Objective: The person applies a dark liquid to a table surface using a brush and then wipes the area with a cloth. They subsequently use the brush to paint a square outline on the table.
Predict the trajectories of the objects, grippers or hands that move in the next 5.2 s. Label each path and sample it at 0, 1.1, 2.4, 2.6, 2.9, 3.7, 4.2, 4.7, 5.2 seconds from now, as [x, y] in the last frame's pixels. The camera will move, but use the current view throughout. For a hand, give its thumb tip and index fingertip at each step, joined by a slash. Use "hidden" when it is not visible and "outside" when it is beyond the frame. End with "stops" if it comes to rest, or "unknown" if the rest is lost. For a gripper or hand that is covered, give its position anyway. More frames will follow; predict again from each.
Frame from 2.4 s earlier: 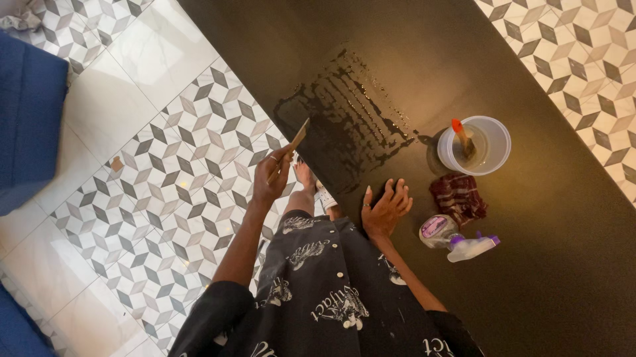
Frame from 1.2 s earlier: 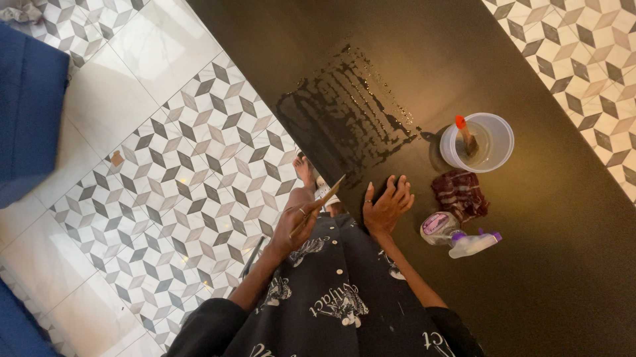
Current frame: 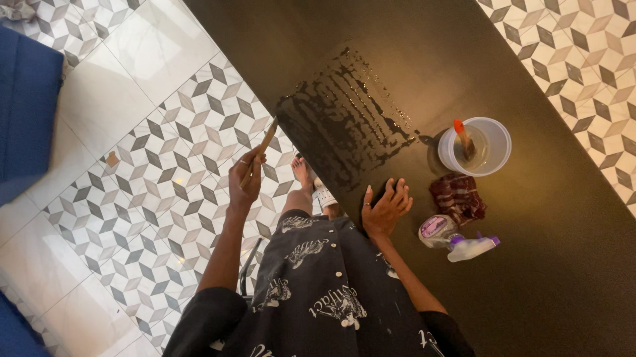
narrow wooden-handled brush: [262, 149] [291, 154] [301, 186] [279, 161] [293, 153] [289, 114] [304, 86] [331, 100] [337, 110]
left hand: [257, 157]/[259, 147] [288, 170]/[289, 158] [290, 206]/[294, 195] [273, 181]/[274, 169] [288, 169]/[290, 155] [279, 129]/[285, 118] [294, 95]/[300, 85] [319, 114]/[329, 102] [325, 115]/[333, 107]
right hand: [371, 189]/[392, 179] [371, 188]/[392, 178] [368, 186]/[390, 175] [368, 185]/[389, 175] [366, 185]/[387, 174] [370, 188]/[387, 185] [367, 191]/[385, 191] stops

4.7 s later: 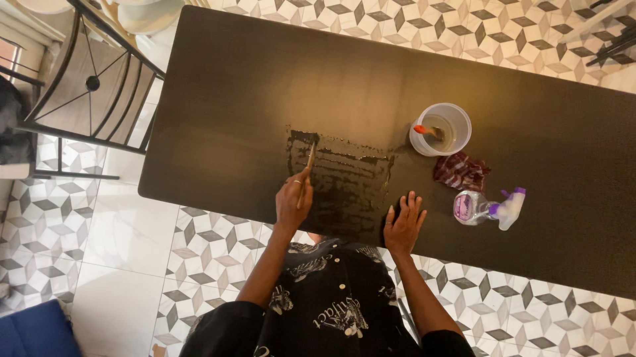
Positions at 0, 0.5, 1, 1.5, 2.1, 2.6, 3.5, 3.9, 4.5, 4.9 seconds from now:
narrow wooden-handled brush: [308, 168] [319, 171] [360, 179] [349, 176] [357, 185] [331, 186] [430, 171] [460, 145] [448, 133] [440, 128]
left hand: [307, 183]/[307, 170] [312, 181]/[313, 171] [350, 196]/[352, 182] [331, 187]/[332, 176] [344, 210]/[343, 193] [312, 200]/[313, 189] [405, 180]/[408, 170] [443, 157]/[439, 148] [404, 156]/[408, 139] [342, 169]/[341, 159]
right hand: [391, 208]/[403, 197] [391, 209]/[402, 199] [392, 210]/[404, 196] [394, 211]/[398, 194] [394, 212]/[399, 197] [395, 212]/[399, 196] [387, 206]/[403, 184] [380, 206]/[402, 184] [378, 204]/[403, 180] [419, 141]/[434, 131]

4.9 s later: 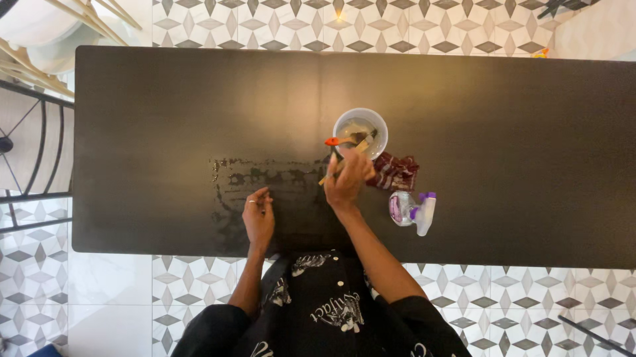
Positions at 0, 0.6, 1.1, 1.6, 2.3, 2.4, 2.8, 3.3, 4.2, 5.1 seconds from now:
wide brush with orange-tipped handle: [345, 140] [361, 134] [372, 139] [380, 149] [290, 203] [272, 208] [251, 217] [247, 227] [236, 214] [225, 227]
left hand: [268, 198]/[266, 189] [211, 211]/[208, 204] [200, 213]/[192, 201] [201, 212]/[192, 199] [198, 213]/[189, 200] [197, 214]/[189, 201] [194, 214]/[186, 201] [192, 215]/[183, 201] stops
right hand: [333, 160]/[344, 148] [355, 138]/[361, 126] [368, 149]/[375, 142] [372, 165]/[383, 157] [281, 226]/[288, 219] [265, 230]/[269, 223] [243, 239]/[235, 231] [238, 258]/[232, 238] [228, 241]/[221, 222] [221, 256]/[211, 234]

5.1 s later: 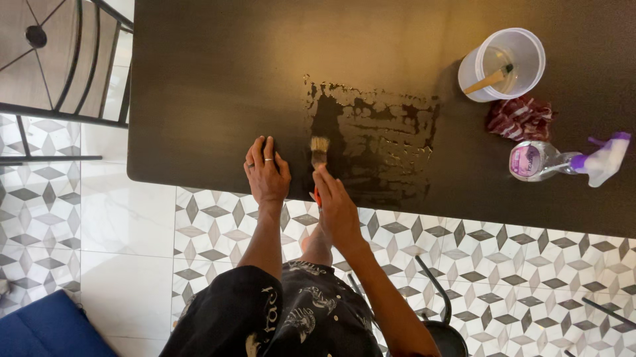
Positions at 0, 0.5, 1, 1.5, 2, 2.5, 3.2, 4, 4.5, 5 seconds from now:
wide brush with orange-tipped handle: [319, 170] [312, 212] [318, 137] [332, 119] [354, 112] [351, 164] [352, 217] [372, 109] [376, 185] [379, 201]
right hand: [323, 199]/[317, 172] [312, 243]/[308, 217] [319, 163]/[317, 139] [332, 145]/[330, 123] [352, 138]/[352, 114] [351, 193]/[349, 166] [350, 246]/[351, 223] [367, 136]/[370, 112] [379, 222]/[376, 190] [384, 239]/[380, 206]

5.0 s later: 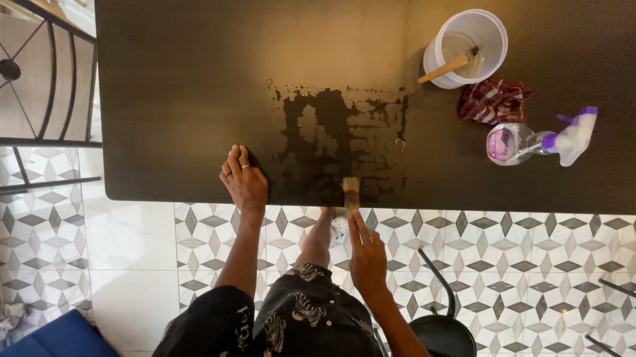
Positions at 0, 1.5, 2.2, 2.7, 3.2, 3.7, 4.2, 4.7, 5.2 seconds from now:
wide brush with orange-tipped handle: [353, 209] [367, 192] [369, 215] [380, 127] [387, 184] [389, 233] [396, 142] [400, 165] [390, 226]
left hand: [249, 167]/[241, 147] [260, 164]/[256, 149] [256, 163]/[253, 150] stops
right hand: [361, 247]/[353, 215] [365, 224]/[365, 195] [370, 249]/[368, 219] [373, 151]/[376, 127] [387, 216]/[385, 187] [388, 263]/[386, 234] [392, 169]/[393, 143] [401, 192]/[398, 166] [384, 252]/[388, 228]

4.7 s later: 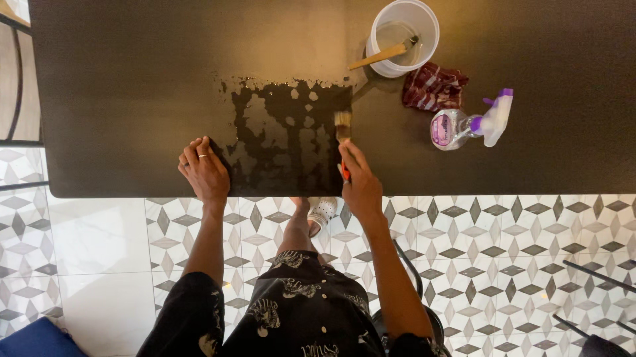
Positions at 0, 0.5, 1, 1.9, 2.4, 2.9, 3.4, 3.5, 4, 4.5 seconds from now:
wide brush with orange-tipped handle: [344, 145] [340, 204] [322, 216] [258, 207] [229, 217] [240, 196] [236, 157] [240, 164] [242, 206] [241, 199]
left hand: [209, 149]/[206, 138] [208, 147]/[205, 136] [218, 161]/[211, 149] [229, 169]/[227, 152] [223, 167]/[222, 151] [223, 169]/[222, 151] [220, 169]/[219, 153] [214, 163]/[216, 151] [120, 221]/[124, 214] [84, 283]/[89, 279]
right hand: [347, 171]/[342, 145] [336, 230]/[338, 206] [301, 233]/[317, 213] [232, 220]/[248, 201] [218, 231]/[218, 217] [231, 214]/[231, 201] [230, 171]/[231, 161] [232, 175]/[235, 163] [238, 223]/[236, 211] [234, 210]/[236, 201]

